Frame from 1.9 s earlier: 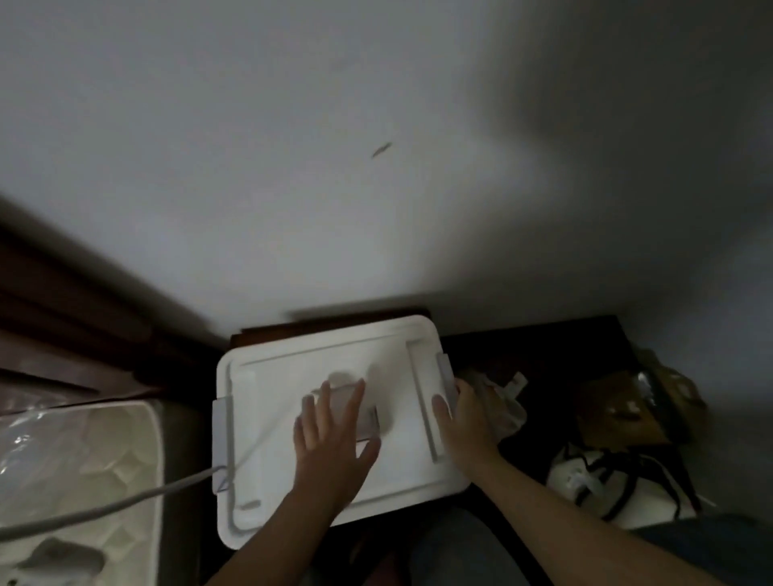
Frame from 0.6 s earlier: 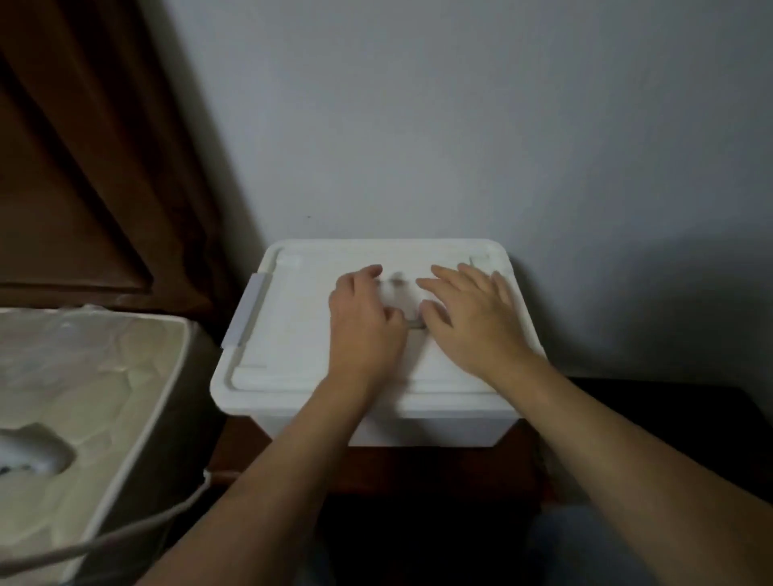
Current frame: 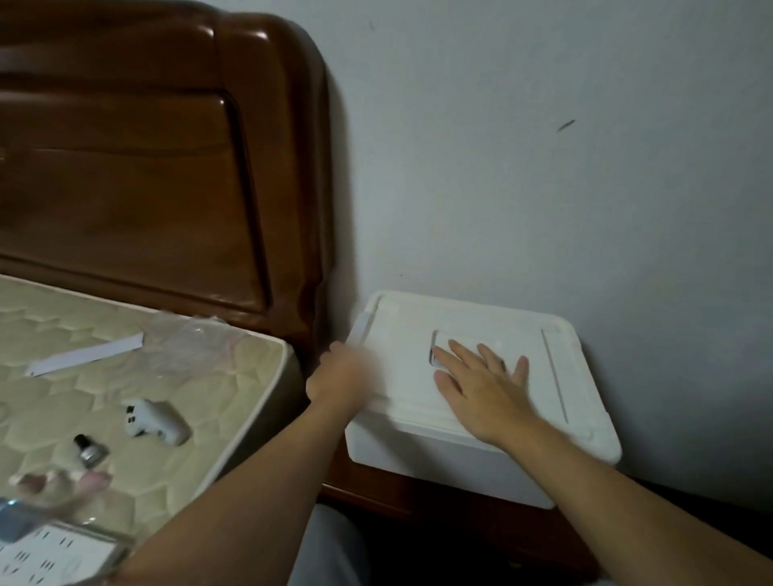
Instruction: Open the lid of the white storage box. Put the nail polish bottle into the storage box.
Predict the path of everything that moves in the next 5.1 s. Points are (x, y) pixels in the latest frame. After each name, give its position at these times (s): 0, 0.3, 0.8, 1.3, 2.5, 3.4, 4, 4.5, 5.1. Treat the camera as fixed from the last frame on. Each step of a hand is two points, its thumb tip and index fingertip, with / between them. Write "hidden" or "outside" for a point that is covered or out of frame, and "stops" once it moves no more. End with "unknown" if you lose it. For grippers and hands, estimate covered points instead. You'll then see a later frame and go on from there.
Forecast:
white storage box lid: (477, 369) (477, 369) (477, 369) (463, 368) (148, 271) outside outside outside outside
left hand: (360, 347)/(344, 358) (354, 343)/(344, 358) (365, 344)/(357, 339) (413, 348)/(366, 341) outside outside outside (33, 426)/(40, 453) (134, 438)/(97, 438)
right hand: (442, 369)/(439, 344) (439, 370)/(437, 342) (466, 370)/(480, 337) (531, 378)/(584, 368) (239, 289)/(277, 248) outside outside (210, 347)/(240, 387) (192, 385)/(211, 409)

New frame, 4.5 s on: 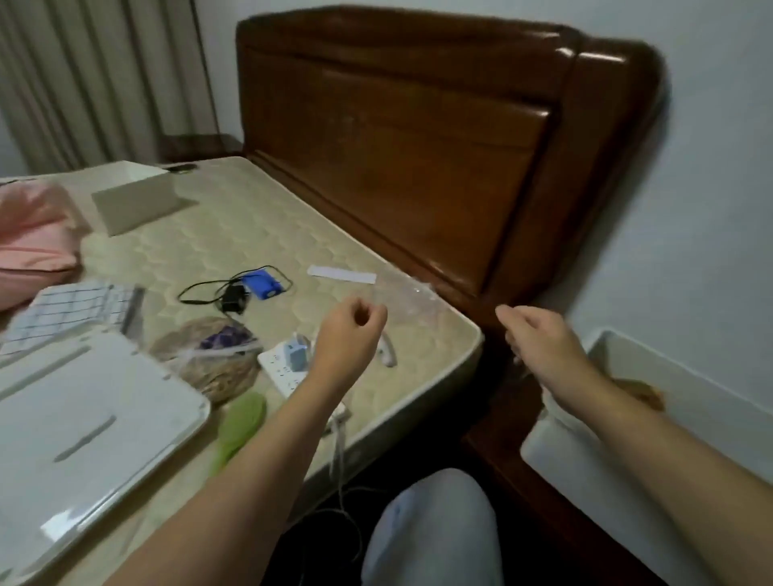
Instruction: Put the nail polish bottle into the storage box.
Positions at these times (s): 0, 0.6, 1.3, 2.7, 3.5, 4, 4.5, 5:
silver nail polish bottle with black cap: (334, 338) (334, 338) hidden outside outside (758, 501) outside outside
pink nail polish bottle with white cap: hidden hidden hidden hidden hidden (711, 460) (727, 460) outside
left hand: (379, 307)/(374, 326) (374, 346)/(352, 333) (345, 350)/(342, 344) outside (715, 448)/(726, 473) (711, 472)/(702, 457) (733, 475)/(716, 453) (765, 503)/(745, 469)
right hand: (500, 306)/(513, 346) (449, 328)/(454, 352) (418, 355)/(424, 376) outside outside outside outside outside

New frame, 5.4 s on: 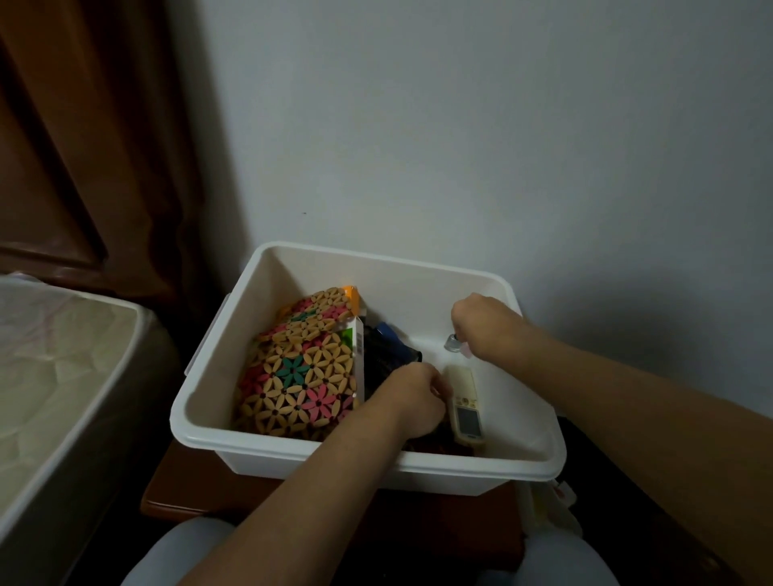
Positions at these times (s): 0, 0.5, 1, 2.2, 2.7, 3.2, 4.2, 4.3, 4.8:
mauve nail polish bottle with white cap: hidden hidden hidden hidden outside outside hidden hidden (195, 369)
left hand: (432, 401)/(449, 391) (431, 422)/(432, 412) (433, 424)/(432, 415) (367, 365)/(385, 342) outside outside outside outside (209, 344)/(239, 339)
right hand: (470, 348)/(470, 333) (464, 360)/(463, 337) (468, 343)/(460, 345) (450, 394)/(447, 387) (87, 299)/(132, 343) outside outside outside (223, 323)/(215, 331)

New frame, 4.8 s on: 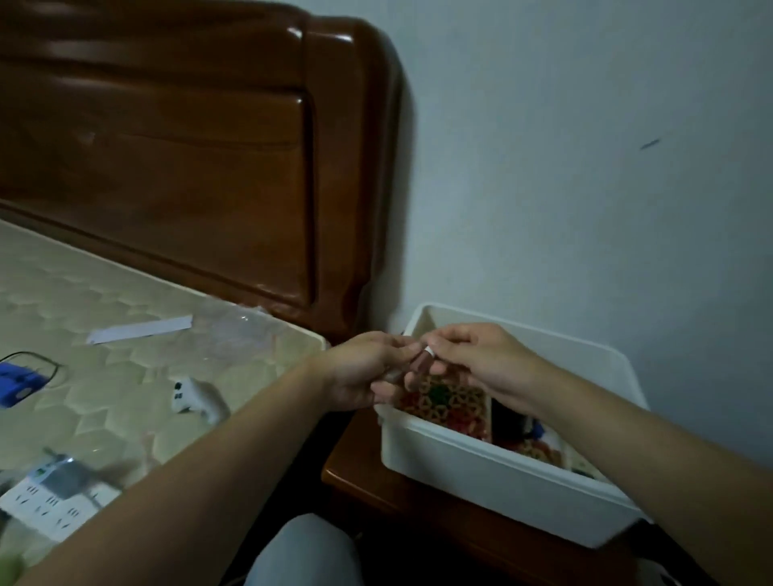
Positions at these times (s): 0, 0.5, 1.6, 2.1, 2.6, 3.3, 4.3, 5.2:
mauve nail polish bottle with white cap: (422, 360) (588, 389) (640, 413) (580, 379) (558, 391) (557, 394) (563, 396) (563, 396)
pale nail polish bottle with white cap: hidden (510, 370) (542, 401) (543, 366) (533, 371) (531, 374) (530, 365) (562, 393)
left hand: (420, 352)/(433, 353) (514, 395)/(519, 387) (541, 415)/(547, 396) (538, 373)/(536, 355) (519, 387)/(522, 361) (518, 387)/(520, 361) (519, 377)/(511, 348) (526, 396)/(535, 367)
right hand: (428, 341)/(419, 347) (591, 383)/(581, 369) (622, 413)/(642, 408) (581, 383)/(574, 371) (550, 391)/(557, 392) (571, 392)/(562, 384) (554, 365)/(539, 354) (574, 393)/(567, 392)

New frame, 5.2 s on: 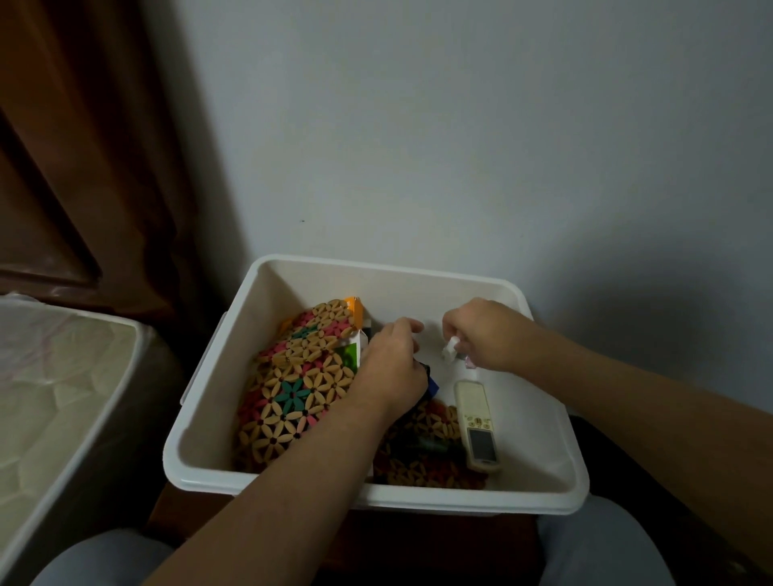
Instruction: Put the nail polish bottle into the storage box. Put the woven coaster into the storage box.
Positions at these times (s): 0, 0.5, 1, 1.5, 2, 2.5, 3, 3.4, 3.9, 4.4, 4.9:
pale nail polish bottle with white cap: (452, 349) (454, 357) (458, 356) (461, 361) (465, 368) stops
stack of woven flower coasters: (291, 401) (291, 401) (291, 401) (291, 401) (291, 401) (320, 391) (339, 349) (329, 336) (326, 349) (324, 361) (321, 366)
left hand: (411, 363)/(419, 322) (411, 363)/(421, 325) (413, 362)/(421, 326) (336, 330)/(358, 308) (244, 370)/(249, 346) (258, 362)/(255, 344) (266, 332)/(310, 328) (240, 335)/(268, 317) (249, 326)/(288, 318) (266, 329)/(289, 320) (276, 345)/(291, 327)
right hand: (466, 342)/(458, 340) (470, 356)/(458, 338) (455, 344)/(463, 341) (426, 314)/(423, 311) (320, 391)/(347, 369) (346, 348)/(339, 350) (404, 317)/(373, 314) (404, 319)/(373, 322) (388, 320)/(362, 323) (380, 319)/(355, 323) (378, 317)/(368, 312)

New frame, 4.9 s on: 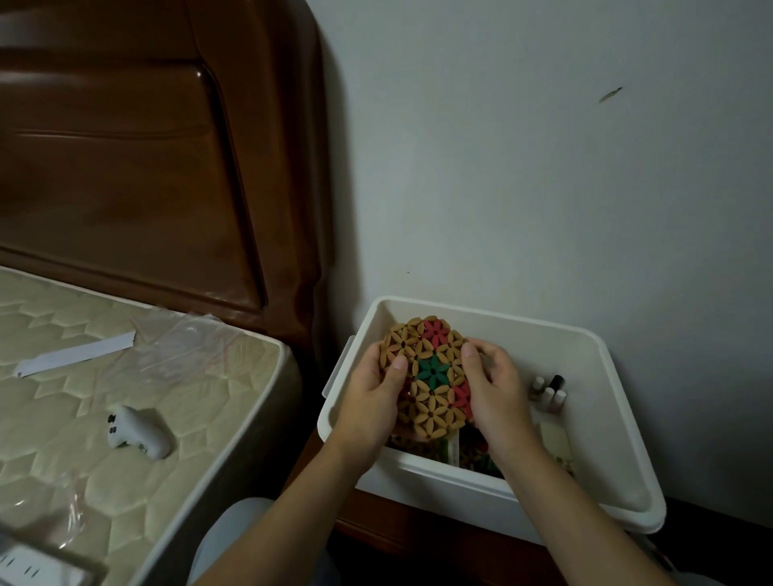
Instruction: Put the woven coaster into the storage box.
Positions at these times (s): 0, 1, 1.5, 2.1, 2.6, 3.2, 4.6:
stack of woven flower coasters: (428, 375) (343, 340) (423, 370) (395, 350) (348, 340) (400, 356) (433, 382)
woven flower coaster: (412, 439) (412, 439) hidden hidden (407, 431) (434, 380) hidden
left hand: (399, 353)/(408, 343) (333, 334)/(333, 323) (384, 343)/(394, 331) (378, 347)/(369, 328) (341, 343)/(324, 325) (384, 352)/(391, 338) (408, 363)/(400, 347)
right hand: (472, 343)/(463, 340) (484, 341)/(474, 334) (473, 358)/(454, 352) (460, 357)/(451, 351) (416, 411)/(420, 419) (483, 345)/(460, 346) (536, 457)/(555, 436)

